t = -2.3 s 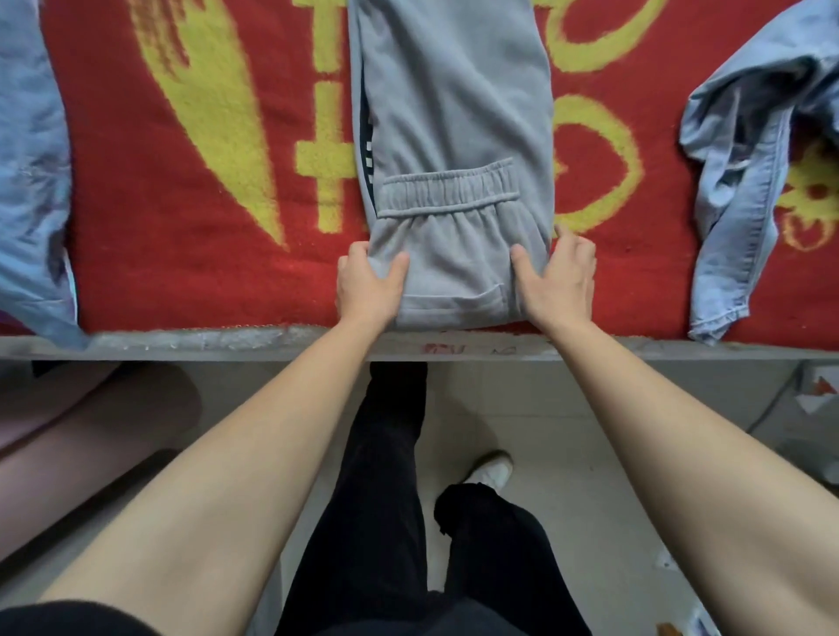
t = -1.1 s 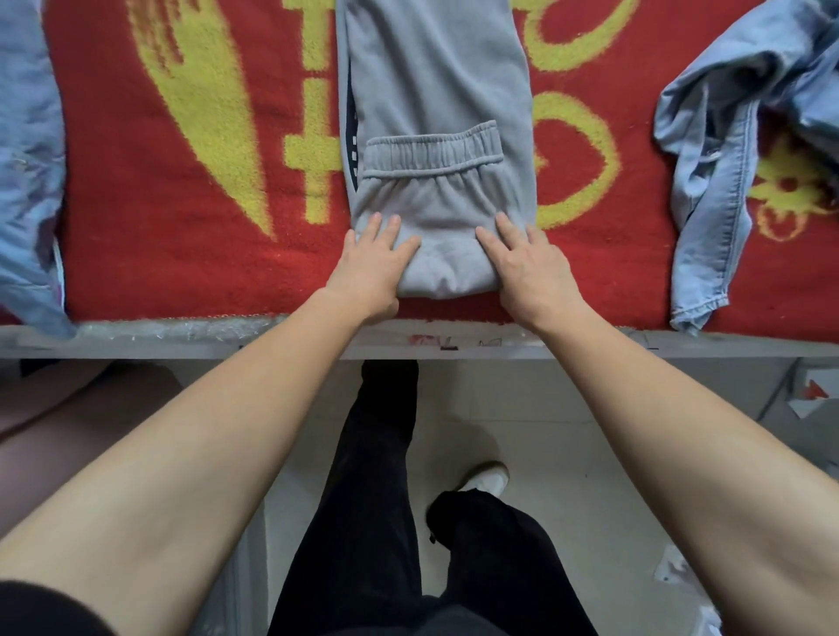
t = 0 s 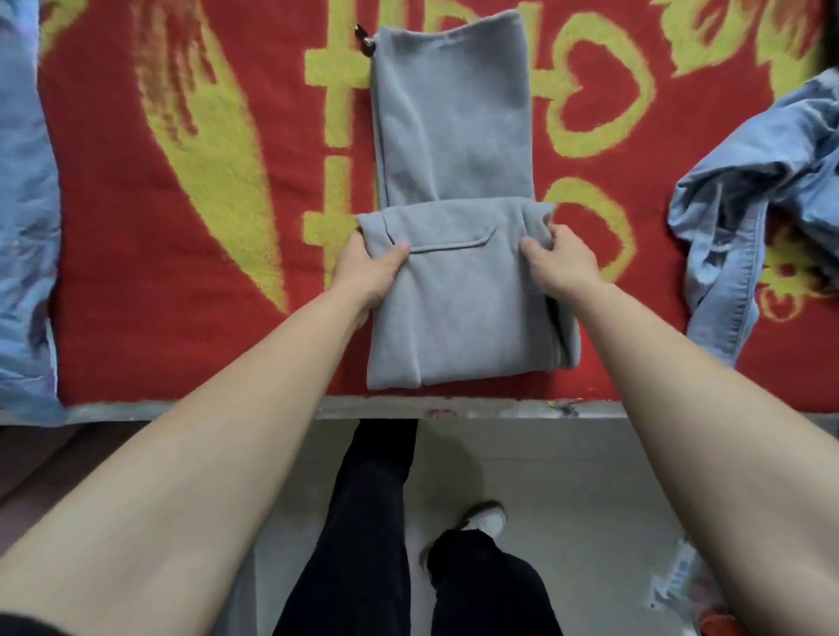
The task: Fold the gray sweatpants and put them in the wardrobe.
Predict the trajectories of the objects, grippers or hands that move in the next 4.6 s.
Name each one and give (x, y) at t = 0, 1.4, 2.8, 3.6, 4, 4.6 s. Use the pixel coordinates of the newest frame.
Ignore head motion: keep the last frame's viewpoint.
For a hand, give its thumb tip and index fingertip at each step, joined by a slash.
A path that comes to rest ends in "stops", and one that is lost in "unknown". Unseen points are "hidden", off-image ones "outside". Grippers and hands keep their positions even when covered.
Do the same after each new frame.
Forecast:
gray sweatpants: (459, 243) (469, 261) (473, 326) (386, 199) hidden hidden
left hand: (408, 245)/(390, 235) (403, 281)/(417, 266) (439, 315)/(421, 268) (292, 287)/(270, 202) unknown
right hand: (526, 239)/(544, 229) (550, 252)/(546, 252) (515, 312)/(503, 266) (514, 240)/(469, 141) unknown

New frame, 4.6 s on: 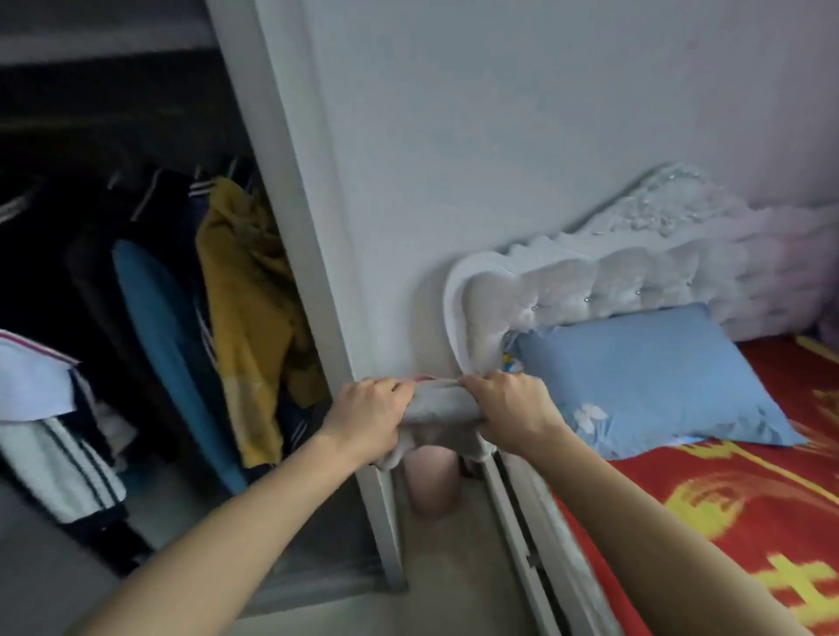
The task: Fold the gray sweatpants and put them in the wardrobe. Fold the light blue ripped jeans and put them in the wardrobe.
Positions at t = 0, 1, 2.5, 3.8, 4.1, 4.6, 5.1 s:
gray sweatpants: (437, 413) outside outside outside outside hidden hidden
left hand: (386, 435)/(407, 396) outside outside outside outside/(4, 143) (344, 448)/(393, 362) outside
right hand: (480, 418)/(460, 381) outside (32, 37)/(28, 22) outside (62, 229)/(79, 161) outside/(621, 597) unknown

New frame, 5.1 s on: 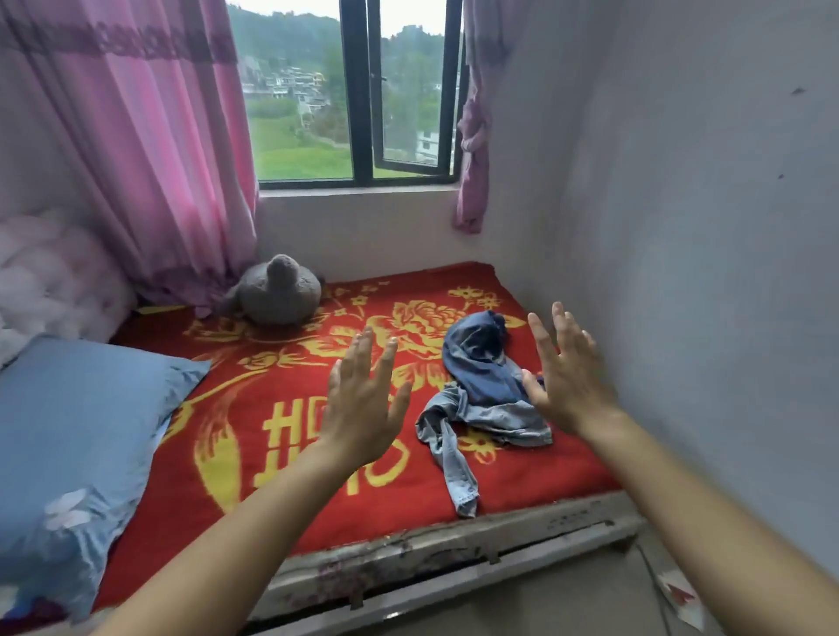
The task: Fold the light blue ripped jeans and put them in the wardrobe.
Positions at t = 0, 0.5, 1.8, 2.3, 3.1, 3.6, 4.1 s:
light blue ripped jeans: (472, 420) (472, 420) (466, 426) (440, 450) (407, 424) (407, 425) (429, 400)
dark blue jeans: (482, 357) (482, 357) (482, 357) (468, 372) (474, 364) stops
left hand: (409, 382)/(390, 342) (464, 360)/(450, 336) (428, 450)/(430, 445) (412, 444)/(399, 450) (367, 402)/(358, 399) (409, 480)/(403, 483) (373, 445)/(363, 439)
right hand: (525, 375)/(539, 318) (553, 357)/(567, 323) (486, 441)/(479, 435) (462, 428)/(459, 405) (478, 427)/(492, 428) (440, 430)/(439, 437) (464, 374)/(456, 377)

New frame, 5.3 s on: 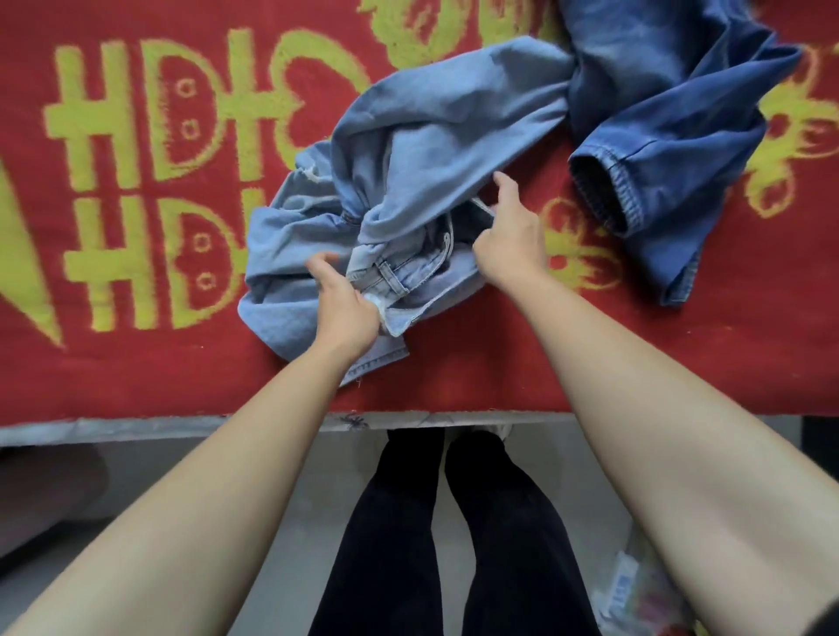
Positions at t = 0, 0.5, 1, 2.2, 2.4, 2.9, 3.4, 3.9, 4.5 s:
light blue ripped jeans: (400, 210) (424, 301) hidden hidden hidden hidden hidden (104, 181) (243, 262)
left hand: (349, 298)/(338, 261) (367, 364)/(336, 298) unknown
right hand: (495, 236)/(496, 182) (538, 291)/(549, 297) unknown

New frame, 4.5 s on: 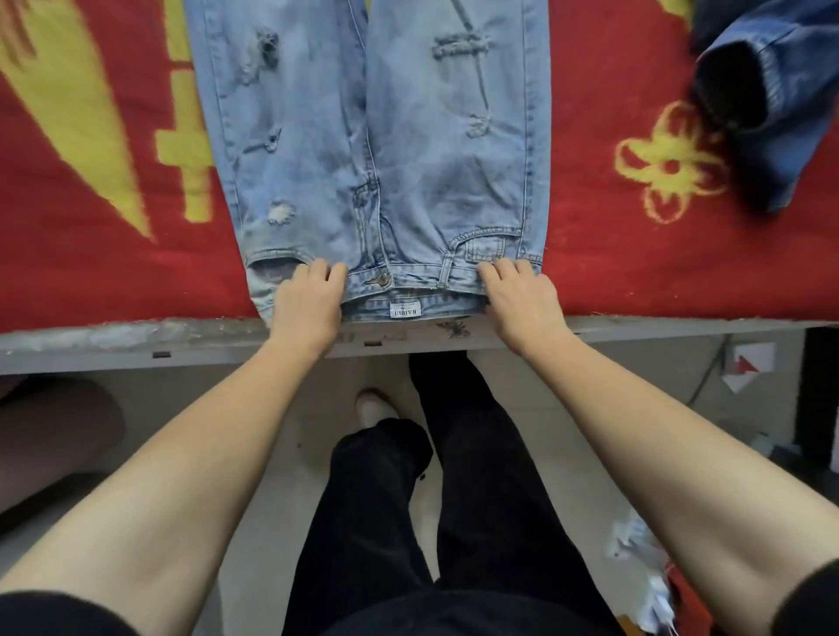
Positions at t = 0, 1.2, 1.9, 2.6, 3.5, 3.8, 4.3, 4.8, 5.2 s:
light blue ripped jeans: (387, 144) (390, 159) (349, 112) (303, 157) (295, 68) (290, 31) outside (269, 29) (276, 24)
left hand: (320, 312)/(327, 286) (550, 243)/(522, 248) (375, 259)/(374, 248) (254, 295)/(253, 287) outside outside outside outside (176, 22)/outside
right hand: (502, 306)/(493, 278) (545, 142)/(544, 145) (390, 79)/(380, 49) (222, 146)/(252, 110) outside outside outside outside (237, 60)/(239, 28)

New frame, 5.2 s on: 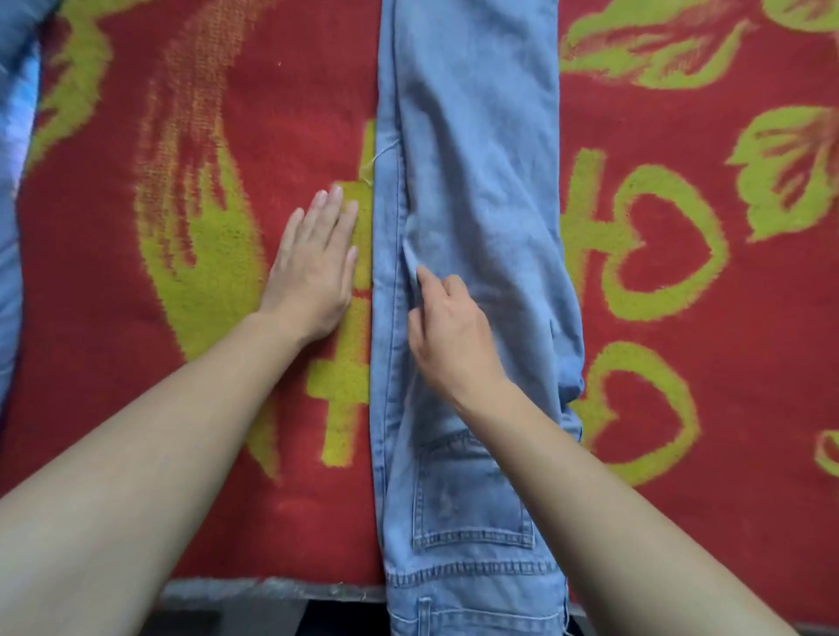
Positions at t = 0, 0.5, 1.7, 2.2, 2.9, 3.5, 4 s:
light blue ripped jeans: (472, 275) (465, 333) outside outside (522, 541) (485, 489) (516, 576)
left hand: (351, 249)/(349, 205) (346, 373)/(329, 376) outside outside outside/(424, 572) outside/(447, 585) outside
right hand: (418, 308)/(423, 266) (466, 382)/(489, 335) outside outside outside/(588, 554) (526, 625)/(518, 569) outside

